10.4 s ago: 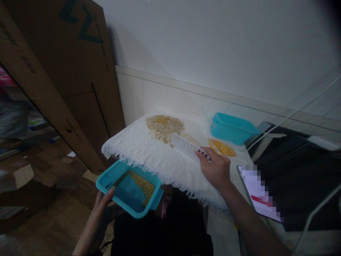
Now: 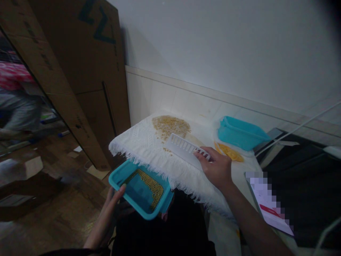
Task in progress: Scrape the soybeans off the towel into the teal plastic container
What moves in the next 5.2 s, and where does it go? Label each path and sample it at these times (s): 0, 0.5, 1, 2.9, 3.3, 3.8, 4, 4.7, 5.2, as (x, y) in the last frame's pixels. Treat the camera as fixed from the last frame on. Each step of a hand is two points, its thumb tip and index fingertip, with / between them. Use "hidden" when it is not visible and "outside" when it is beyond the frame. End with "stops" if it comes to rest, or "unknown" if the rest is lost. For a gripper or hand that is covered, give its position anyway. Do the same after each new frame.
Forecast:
white slotted plastic scraper: (185, 149) (187, 151) (182, 151) (176, 139) (174, 140) (173, 144) (172, 146) (160, 160) (178, 135)
right hand: (196, 151)/(195, 151) (197, 153)/(196, 152) (194, 153)/(192, 152) (185, 143)/(183, 142) (183, 144)/(181, 143) (184, 150)/(181, 149) (182, 150)/(179, 150) (173, 160)/(169, 160) (185, 136)/(184, 134)

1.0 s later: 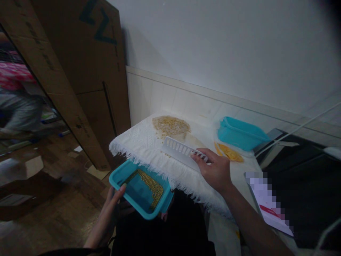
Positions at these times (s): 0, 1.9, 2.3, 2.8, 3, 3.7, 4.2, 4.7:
white slotted plastic scraper: (182, 151) (177, 139) (175, 141) (173, 144) (172, 146) (161, 160) (178, 135) (170, 135)
right hand: (194, 153)/(192, 152) (185, 143)/(184, 142) (183, 144)/(181, 143) (184, 150)/(181, 149) (182, 151)/(180, 150) (173, 160)/(170, 160) (185, 136)/(184, 134) (178, 137)/(177, 134)

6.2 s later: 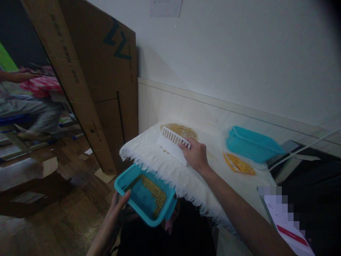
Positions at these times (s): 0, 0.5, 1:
teal plastic container with soybeans: (145, 195) (141, 191) (141, 187)
white slotted plastic scraper: (174, 143) (170, 146) (162, 157)
right hand: (180, 143)/(178, 142) (176, 147)/(175, 145) (172, 157)/(169, 156)

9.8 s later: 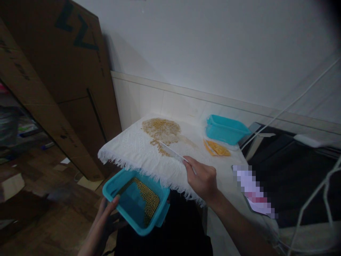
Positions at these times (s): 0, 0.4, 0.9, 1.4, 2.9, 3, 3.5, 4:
white slotted plastic scraper: (174, 153) (188, 164) (181, 164) (168, 168) (182, 162) (180, 161) (172, 163) (180, 158)
right hand: (187, 161)/(182, 160) (200, 167)/(195, 168) (195, 166)/(190, 167) (182, 169)/(176, 170) (194, 164)/(190, 165) (192, 162)/(187, 163) (187, 164)/(182, 165) (191, 159)/(187, 159)

